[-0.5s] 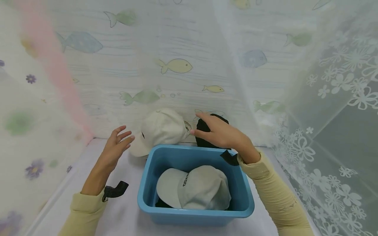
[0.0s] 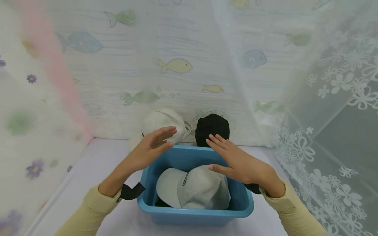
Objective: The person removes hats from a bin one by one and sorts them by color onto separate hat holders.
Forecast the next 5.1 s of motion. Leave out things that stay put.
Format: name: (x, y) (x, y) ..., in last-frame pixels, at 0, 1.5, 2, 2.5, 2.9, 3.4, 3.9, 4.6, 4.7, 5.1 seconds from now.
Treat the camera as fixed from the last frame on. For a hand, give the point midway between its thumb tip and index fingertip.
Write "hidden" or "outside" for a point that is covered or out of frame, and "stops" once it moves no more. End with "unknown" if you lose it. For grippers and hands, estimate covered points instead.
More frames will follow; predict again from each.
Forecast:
white cap with black lettering: (195, 189) (197, 194) (198, 193) (198, 192) (199, 192) (201, 186) (200, 178) (189, 135) (185, 127) (168, 108)
left hand: (173, 136) (217, 176) (213, 179) (210, 178) (211, 178) (207, 168) (204, 156) (186, 110) (181, 102) (159, 81)
right hand: (205, 153) (231, 190) stops

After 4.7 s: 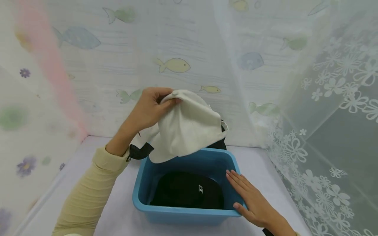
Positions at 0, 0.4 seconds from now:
white cap with black lettering: (183, 127) (166, 106)
left hand: (179, 101) (157, 80)

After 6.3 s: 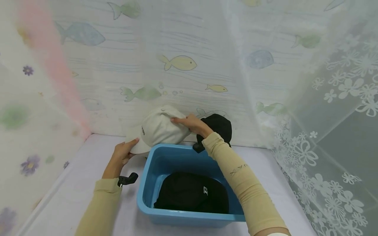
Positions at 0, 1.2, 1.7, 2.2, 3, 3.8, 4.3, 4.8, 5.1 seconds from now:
left hand: (136, 139) (136, 141) (132, 149) (126, 144) (154, 175) stops
right hand: (175, 121) (174, 123) (176, 125) (177, 127) (177, 177) (170, 194) (174, 191) (177, 188) (175, 191)

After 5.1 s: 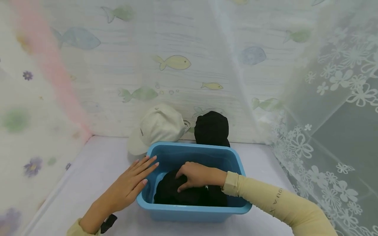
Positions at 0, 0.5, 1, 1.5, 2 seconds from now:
black cap with white emblem: (190, 192) (189, 188) (189, 185) (193, 182) (199, 170)
right hand: (174, 187) (181, 179) (187, 172) (194, 165) (205, 151)

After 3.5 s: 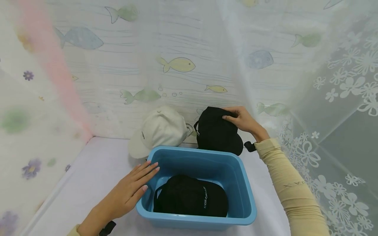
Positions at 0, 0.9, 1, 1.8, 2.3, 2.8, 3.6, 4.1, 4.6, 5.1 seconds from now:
left hand: (152, 177) (153, 177) (153, 177) (188, 136) (197, 120) (197, 124) (198, 122) (203, 123) (197, 124) (200, 131)
right hand: (219, 113) (213, 120) (213, 120) (225, 113) (240, 127) (243, 143) (237, 148) (239, 139) (237, 143) (235, 144)

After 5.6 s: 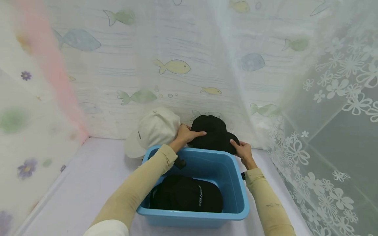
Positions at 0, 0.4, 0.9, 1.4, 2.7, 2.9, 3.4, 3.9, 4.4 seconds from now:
left hand: (196, 133) (197, 133) (194, 127) (191, 111) (153, 168) (152, 171) stops
right hand: (231, 141) (231, 141) (238, 133) (234, 120) (167, 177) (161, 184) (161, 197) (171, 196) (174, 185)

